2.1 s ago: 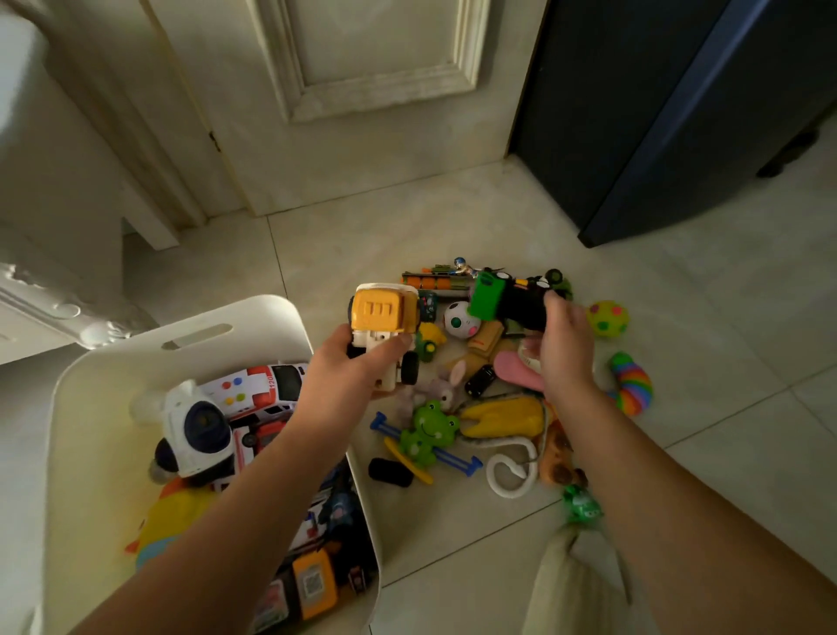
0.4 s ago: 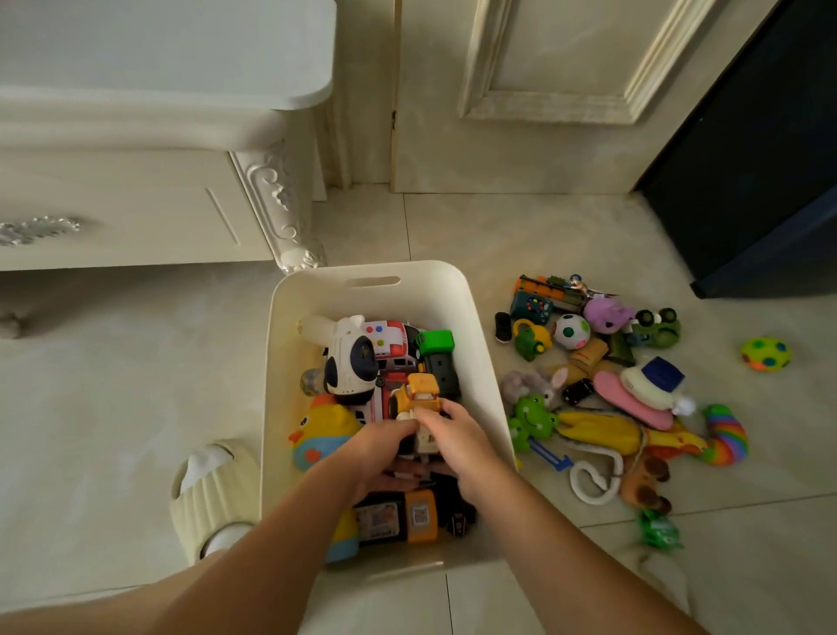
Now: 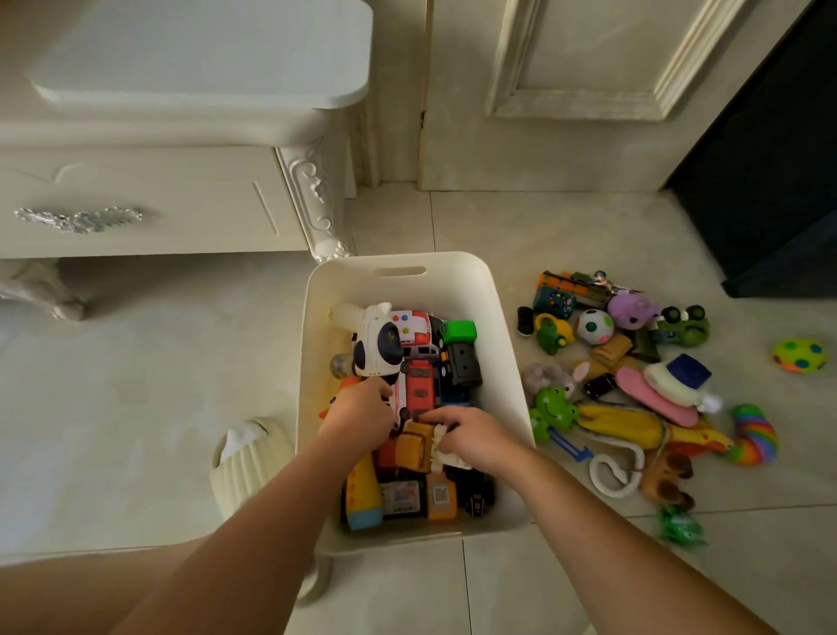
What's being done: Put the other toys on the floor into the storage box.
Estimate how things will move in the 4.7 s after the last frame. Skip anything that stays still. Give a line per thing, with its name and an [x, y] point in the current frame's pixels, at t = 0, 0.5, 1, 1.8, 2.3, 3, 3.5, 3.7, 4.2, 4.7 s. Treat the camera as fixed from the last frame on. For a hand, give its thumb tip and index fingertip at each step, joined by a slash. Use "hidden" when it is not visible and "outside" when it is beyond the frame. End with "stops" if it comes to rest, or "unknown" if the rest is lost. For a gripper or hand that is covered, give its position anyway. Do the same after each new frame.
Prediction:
yellow rubber chicken: [630, 426] [630, 426] [630, 426] [630, 426] [630, 426] [636, 429] [655, 428] [684, 411] [711, 309] [436, 359]
brown capybara toy: [668, 479] [668, 479] [668, 479] [668, 479] [668, 479] [667, 461] [673, 464] [692, 452] [725, 348] [521, 343]
grey and white rubber snake: [615, 469] [615, 469] [615, 469] [615, 469] [615, 469] [615, 469] [613, 475] [616, 453] [576, 499] [576, 499]
left hand: [382, 419]/[390, 400] [405, 440]/[411, 413] [409, 435]/[409, 417] [525, 340]/[532, 337] [617, 403]/[624, 398] [600, 438]/[593, 412] [629, 421]/[613, 413] [643, 411]/[637, 406] [632, 325]/[661, 319] [408, 390]/[430, 399]
right hand: [446, 442]/[416, 414] [434, 456]/[425, 419] [430, 456]/[422, 422] [546, 367]/[534, 349] [641, 434]/[643, 417] [654, 462]/[696, 449] [678, 455]/[669, 450] [699, 444]/[686, 434] [719, 338]/[703, 319] [520, 337]/[513, 327]

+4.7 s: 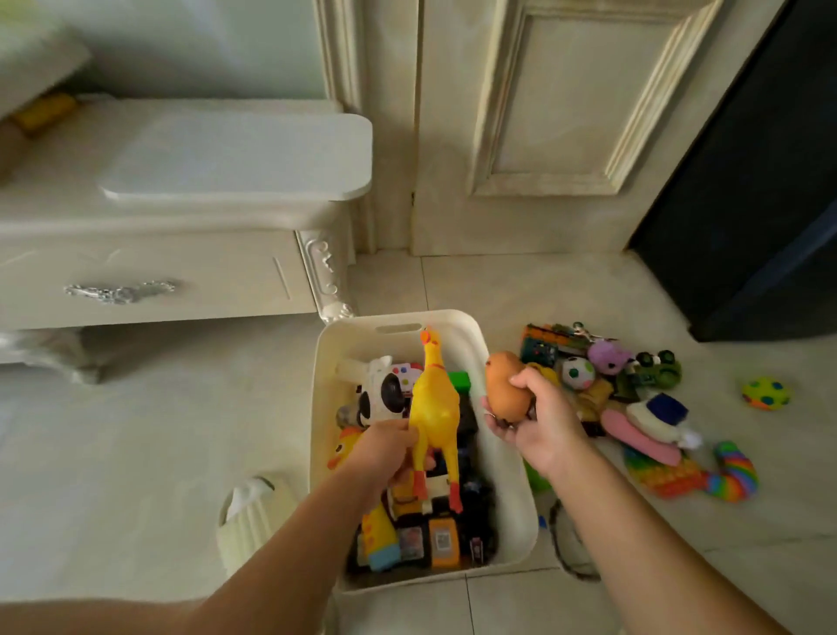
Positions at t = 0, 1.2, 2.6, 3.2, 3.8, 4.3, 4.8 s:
yellow rubber chicken: [434, 403] [464, 429] stops
brown capybara toy: [507, 386] [438, 507] [451, 546] stops
green frog balance toy: [535, 474] [535, 474] [531, 469] [512, 486] [528, 345] [479, 315] [461, 318]
left hand: [411, 433]/[430, 441] [411, 462]/[413, 447] [536, 383]/[549, 384] [515, 396]/[528, 395] [551, 367]/[541, 353] [492, 324]/[489, 320] [475, 323]/[467, 323]
right hand: [506, 380]/[500, 373] [435, 513]/[437, 476] [530, 479]/[535, 472] [516, 485]/[537, 485] [557, 323]/[544, 326] [522, 370]/[534, 339] [498, 379]/[513, 357]

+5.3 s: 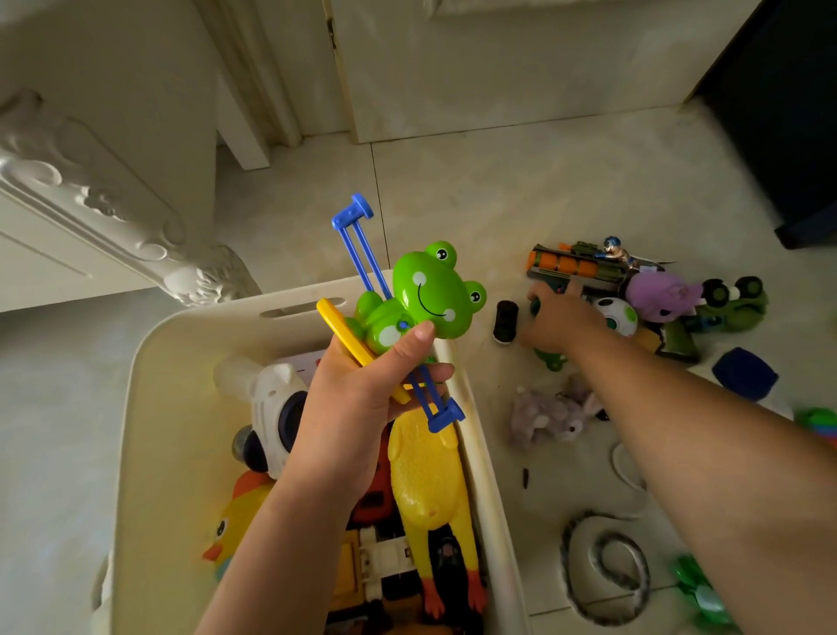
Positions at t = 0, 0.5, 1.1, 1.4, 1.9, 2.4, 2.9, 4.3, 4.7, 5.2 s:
green frog balance toy: [411, 304] [368, 322] [49, 522] [91, 505] [197, 533] [317, 508] [354, 475] [360, 469] stops
dark teal bead game toy: [543, 304] [563, 259] outside outside stops
green and yellow rattle toy: [551, 354] [560, 332] outside outside outside outside stops
orange and silver toy gun: [588, 267] [588, 267] [588, 267] [588, 267] [588, 267] [588, 267] [588, 267] [588, 267] [555, 301] [630, 251]
left hand: [427, 336]/[421, 313] [378, 373]/[379, 337] outside/[39, 539] outside/[103, 512] [117, 576]/[188, 541] [279, 579]/[314, 521] [349, 612]/[323, 533] [551, 271]/[546, 245] [552, 282]/[539, 241] [567, 334]/[535, 243]
right hand: [529, 325]/[533, 300] [532, 302]/[554, 250] outside outside/[229, 618] outside/[310, 607] [295, 507]/[327, 465] [364, 502]/[378, 470] [583, 280]/[565, 233] [569, 295]/[550, 273] [606, 271]/[629, 201]

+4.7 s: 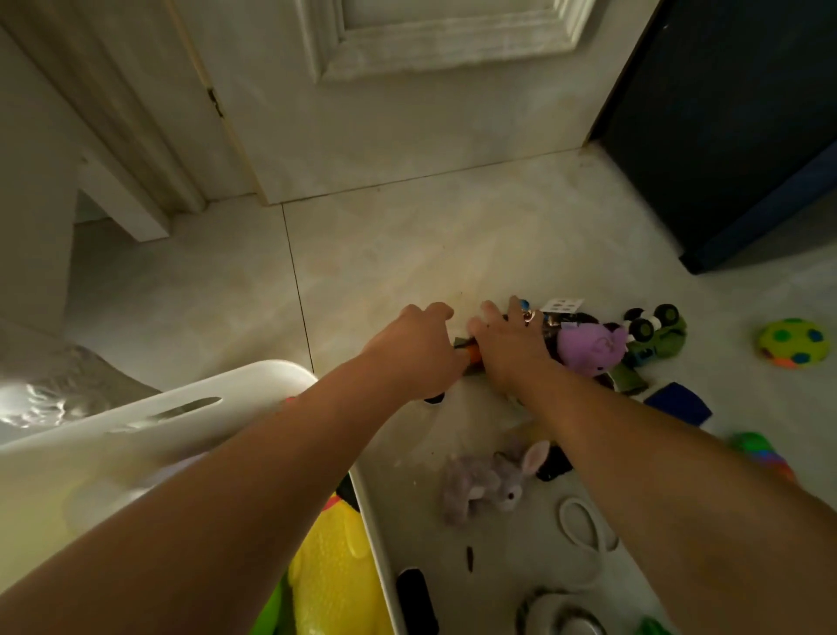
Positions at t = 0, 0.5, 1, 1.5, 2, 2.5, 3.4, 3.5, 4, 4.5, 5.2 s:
orange and silver toy gun: [481, 352] [528, 327] hidden outside outside outside outside stops
white puzzle ball with colored dots: [534, 385] [534, 385] [534, 385] [534, 385] [534, 385] [534, 385] [507, 415] [505, 418] [491, 434] [515, 418] [510, 448]
white and blue pop-it game console: [677, 406] [677, 406] [677, 406] [677, 406] [677, 406] [677, 406] [677, 406] [677, 406] [677, 406] [677, 406] [656, 409]
left hand: [463, 344]/[448, 298] [473, 410]/[434, 308] outside outside [111, 633]/[161, 543] outside/[132, 581] [261, 564]/[282, 473] [368, 556]/[395, 470] [468, 451]/[474, 393] [519, 391]/[517, 409] [542, 418]/[526, 417]
right hand: [494, 345]/[474, 323] [500, 341]/[509, 266] unknown

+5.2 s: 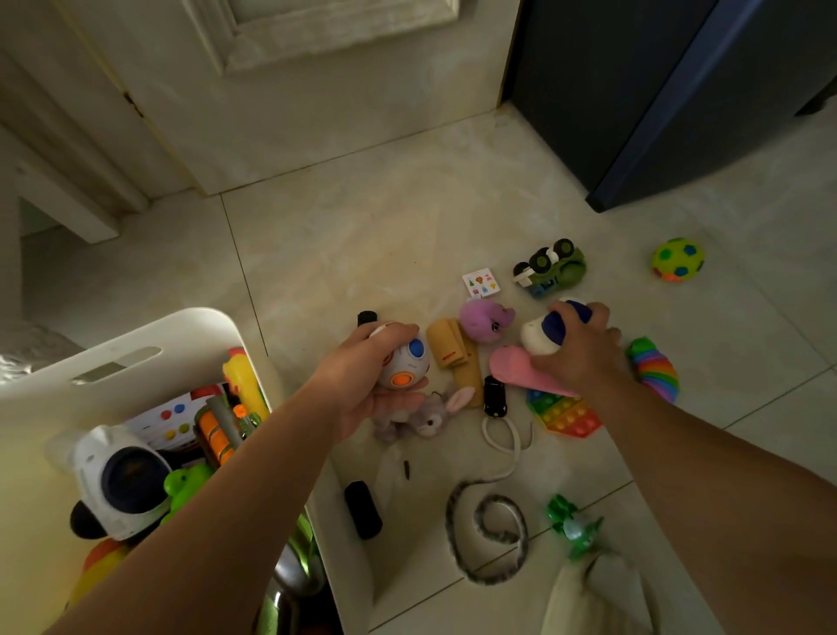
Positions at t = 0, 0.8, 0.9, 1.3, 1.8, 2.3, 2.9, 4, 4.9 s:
white puzzle ball with colored dots: [402, 359] [4, 502] [38, 519] [148, 563] [164, 591] [153, 580] stops
white and blue pop-it game console: [557, 329] outside [39, 423] [128, 421] [161, 413] [149, 427] [155, 422] stops
grey and white rubber snake: [487, 530] [487, 530] [487, 530] [487, 530] [487, 530] [487, 530] [487, 530] [481, 533] [451, 452]
thin white rubber snake: [504, 440] hidden hidden hidden hidden hidden hidden [500, 448] [457, 411]
left hand: [417, 328]/[413, 333] outside/[41, 474] [23, 491]/[72, 501] [157, 577]/[166, 527] [162, 554]/[161, 500] [131, 511]/[76, 440] [40, 454]/[31, 393] [444, 469]/[447, 439] [437, 425]/[439, 433]
right hand: [530, 357]/[556, 309] outside outside/[34, 369] [82, 389]/[152, 386] [145, 428]/[179, 393] [131, 428]/[157, 376] [160, 381]/[152, 351] [485, 508]/[485, 485] [534, 394]/[529, 345]

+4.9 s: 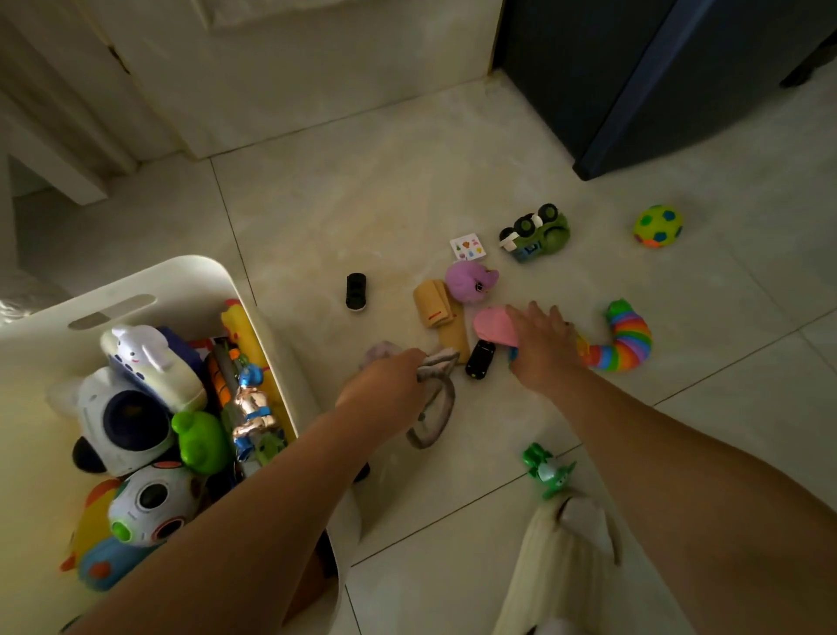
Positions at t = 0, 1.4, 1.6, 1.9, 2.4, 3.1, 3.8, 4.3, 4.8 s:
grey and white rubber snake: [433, 399] [380, 360] [372, 345] [283, 350] [24, 498] [65, 586] [93, 603] stops
thin white rubber snake: [439, 361] [369, 326] [343, 308] hidden hidden hidden hidden hidden hidden
pink handheld water game: [504, 327] [351, 315] [347, 321] [269, 317] [34, 453] outside [37, 479] [49, 490] [60, 501]
grey plush rabbit: [382, 357] hidden hidden [263, 262] [47, 416] [112, 567] outside outside hidden
left hand: [420, 373]/[422, 381] [351, 339]/[379, 315] [332, 317]/[362, 297] [233, 291]/[258, 281] outside [3, 613]/[39, 528] [67, 563]/[87, 536] [84, 463]/[121, 477] [484, 433]/[497, 387]

